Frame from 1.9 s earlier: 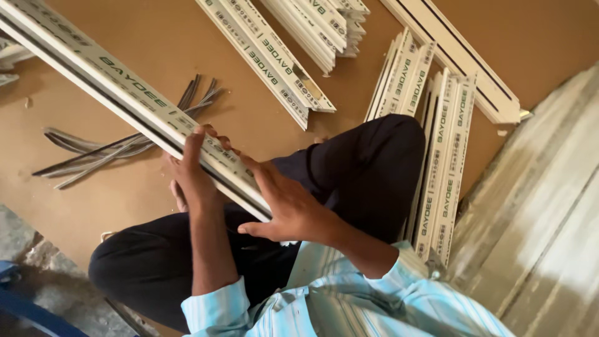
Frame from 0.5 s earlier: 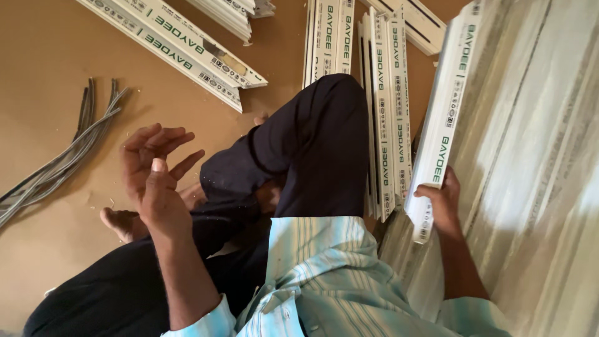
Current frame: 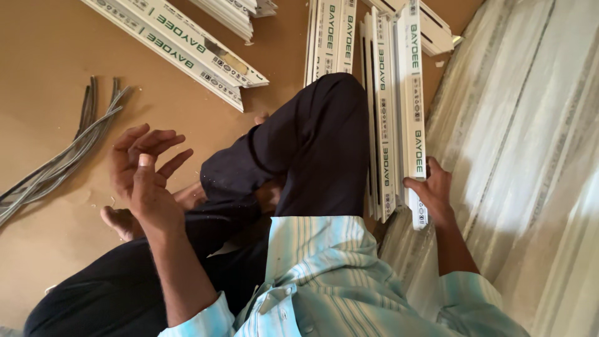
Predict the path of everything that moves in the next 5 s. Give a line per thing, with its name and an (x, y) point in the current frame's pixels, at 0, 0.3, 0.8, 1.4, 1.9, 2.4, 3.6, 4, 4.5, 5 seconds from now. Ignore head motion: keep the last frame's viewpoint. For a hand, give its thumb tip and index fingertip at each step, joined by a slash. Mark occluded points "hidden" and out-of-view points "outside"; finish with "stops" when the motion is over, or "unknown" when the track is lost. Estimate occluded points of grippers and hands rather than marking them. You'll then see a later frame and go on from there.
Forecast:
white BAYDEE window profile: (413, 112) (412, 114) (410, 113) (408, 110) (405, 93) stops
small blade with taped handle: (226, 57) (226, 57) (226, 57) (226, 57) (226, 57) (226, 57) (218, 30) (204, 117) stops
left hand: (148, 158)/(142, 129) (149, 156)/(144, 128) (151, 154)/(146, 128) (149, 151)/(146, 126) (121, 156)/(117, 135) (27, 232)/(18, 219) (54, 222)/(45, 209) (59, 219)/(50, 206) (65, 211)/(57, 200) (79, 188)/(73, 181)
right hand: (408, 180)/(418, 162) (411, 180)/(414, 171) (405, 177)/(413, 171) (405, 174)/(413, 167) (412, 158)/(419, 152) (280, 53)/(266, 38) (229, 40)/(229, 38) (210, 114)/(214, 107) (184, 69)/(170, 58) (85, 117)/(66, 114)

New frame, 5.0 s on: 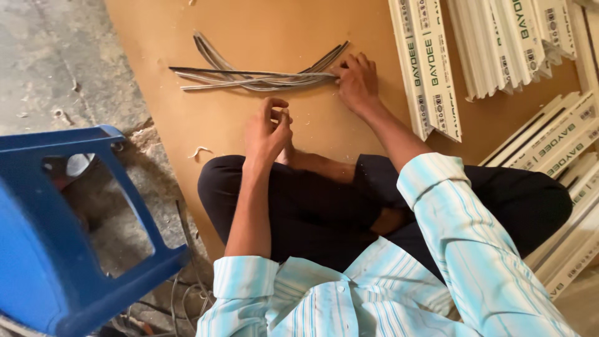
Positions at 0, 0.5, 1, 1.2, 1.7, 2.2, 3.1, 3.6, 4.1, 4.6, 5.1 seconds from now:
white BAYDEE window profile: (407, 47) (407, 47) (407, 47) (407, 47) (408, 47) (409, 44) (359, 48) (286, 64) (330, 71) (307, 71) (314, 76)
grey sealing strip: (257, 74) (279, 72) (382, 181) (402, 256) (417, 258) (428, 273) (402, 233) (334, 212) (336, 189) (352, 189) (353, 194)
grey sealing strip: (255, 73) (274, 69) (378, 176) (401, 236) (438, 247) (445, 253) (418, 238) (356, 192) (355, 171) (358, 170) (364, 171)
left hand: (285, 113)/(284, 105) (290, 111)/(288, 105) (279, 120)/(282, 111) (301, 118)/(307, 113) (440, 112)/(412, 89) (443, 110)/(402, 86) (369, 115)/(354, 79) (302, 150)/(288, 114) (325, 148)/(313, 124) (316, 133)/(318, 119) (321, 130)/(326, 117)
right hand: (329, 74)/(322, 63) (359, 68)/(355, 68) (467, 233)/(452, 217) (483, 313)/(467, 293) (498, 318)/(494, 306) (484, 314)/(485, 306) (449, 279)/(446, 274) (359, 147)/(353, 142) (366, 129)/(361, 123) (356, 134)/(350, 130) (340, 128)/(336, 124)

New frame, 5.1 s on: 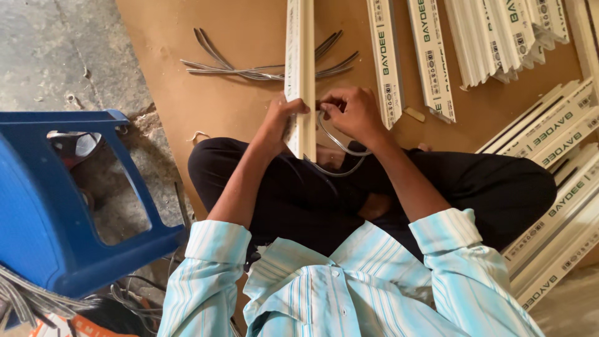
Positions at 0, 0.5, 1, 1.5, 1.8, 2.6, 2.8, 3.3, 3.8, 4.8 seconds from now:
white BAYDEE window profile: (300, 56) (299, 51) (297, 49) (301, 48) (320, 47) (309, 58) (308, 59) (309, 63) stops
grey sealing strip: (337, 174) (341, 173) (340, 169) (327, 103) (384, 93) (370, 200) (371, 201) (365, 198) (357, 182) (355, 182)
grey sealing strip: (348, 152) (340, 147) (338, 138) (323, 163) (333, 162) stops
left hand: (304, 108)/(310, 97) (305, 105)/(306, 98) (299, 102)/(306, 93) (311, 102)/(312, 94) (346, 101)/(342, 93) (336, 92)/(325, 85) (335, 94)/(327, 87) (334, 95)/(327, 88) (334, 96)/(333, 92) (333, 94)/(328, 87)
right hand: (325, 108)/(321, 104) (323, 102)/(321, 104) (345, 97)/(339, 85) (389, 54)/(388, 58) (491, 41)/(488, 49) (386, 144)/(372, 162) (397, 141)/(384, 159) (372, 156)/(367, 151) (365, 155)/(365, 153) (359, 154)/(377, 153)

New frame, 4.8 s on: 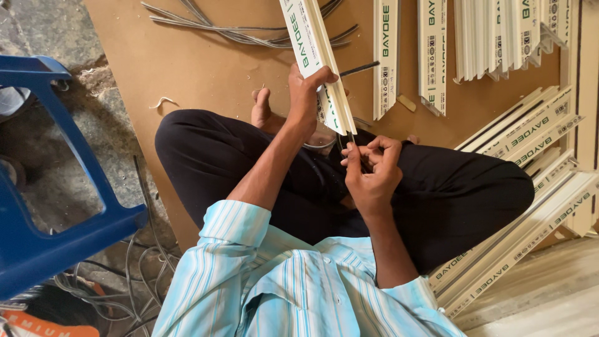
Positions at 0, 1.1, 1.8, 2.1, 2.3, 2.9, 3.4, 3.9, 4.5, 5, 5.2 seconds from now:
white BAYDEE window profile: (307, 36) (306, 36) (305, 33) (306, 35) (306, 35) (303, 16) (309, 21) (322, 10) (327, 14) stops
grey sealing strip: (343, 173) (343, 173) (355, 187) (358, 186) (354, 187) (369, 175) (359, 158) (346, 117) (346, 65) (343, 18) (343, 15)
left hand: (328, 73)/(321, 64) (328, 74)/(320, 65) (331, 77)/(330, 76) (333, 79)/(331, 79) (332, 79)/(329, 81) (318, 59)/(317, 60) (326, 68)/(328, 69) (324, 66)/(331, 69) (334, 72)/(339, 72) stops
right hand: (351, 144)/(370, 144) (348, 144)/(365, 146) (349, 133)/(366, 124) (352, 129)/(353, 119) (350, 123)/(349, 116) (335, 93)/(338, 78) (339, 90)/(342, 63) (334, 22)/(346, 2) (346, 55)/(348, 48) outside outside/(343, 0)

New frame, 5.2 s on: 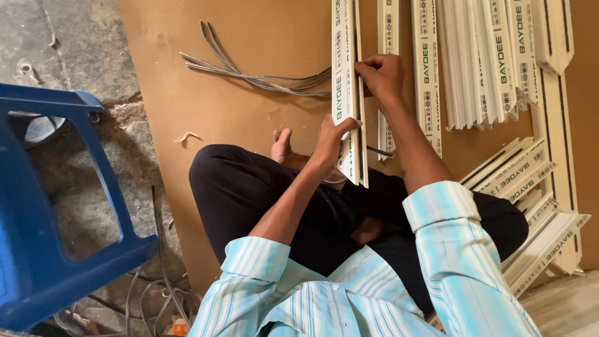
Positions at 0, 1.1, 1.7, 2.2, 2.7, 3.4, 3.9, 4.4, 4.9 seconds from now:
white BAYDEE window profile: (346, 71) (346, 75) (342, 67) (344, 68) (336, 74) (336, 83) (341, 89) stops
grey sealing strip: (334, 182) (333, 182) (344, 179) (378, 174) (412, 187) (373, 201) (367, 220) (357, 236) (354, 239)
left hand: (355, 122)/(352, 122) (351, 122)/(353, 120) (337, 115)/(353, 125) (340, 118)/(360, 122) (337, 112)/(349, 110) (338, 124)/(352, 107) (343, 120)/(361, 116) (345, 122)/(360, 119) (347, 123)/(361, 121)
right hand: (355, 62)/(357, 63) (367, 108)/(365, 98) (377, 151)/(365, 138) (390, 150)/(391, 149) (465, 195)/(456, 198) (363, 219)/(359, 204) (352, 202)/(351, 204) (352, 198)/(353, 206) (349, 198)/(351, 209)

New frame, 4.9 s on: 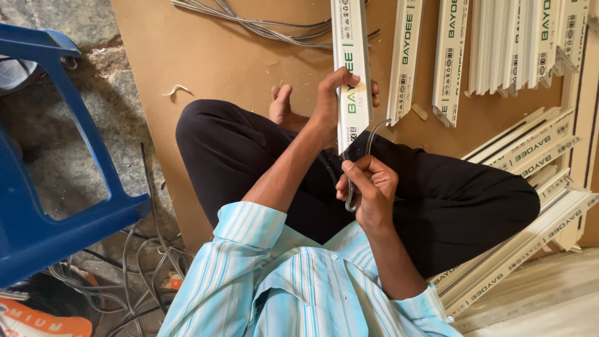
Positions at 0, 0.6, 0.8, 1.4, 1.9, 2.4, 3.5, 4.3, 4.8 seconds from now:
white BAYDEE window profile: (350, 42) (350, 43) (349, 43) (347, 43) (346, 43) (346, 43) (349, 41) (351, 42) (366, 33)
grey sealing strip: (350, 206) (349, 206) (349, 206) (349, 206) (350, 206) (349, 205) (356, 196) (337, 195) (351, 194)
left hand: (353, 78)/(369, 77) (351, 77)/(367, 77) (350, 78)/(367, 77) (348, 79)/(367, 80) (348, 79)/(367, 78) (348, 79)/(367, 79) (350, 78)/(368, 81) (357, 82)/(365, 84) (376, 126)/(367, 88)
right hand: (349, 163)/(350, 175) (348, 164)/(350, 174) (348, 163)/(350, 174) (346, 162)/(349, 174) (347, 163)/(351, 175) (344, 161)/(348, 173) (343, 156)/(352, 149) (387, 140)/(386, 125) (394, 118)/(385, 101)

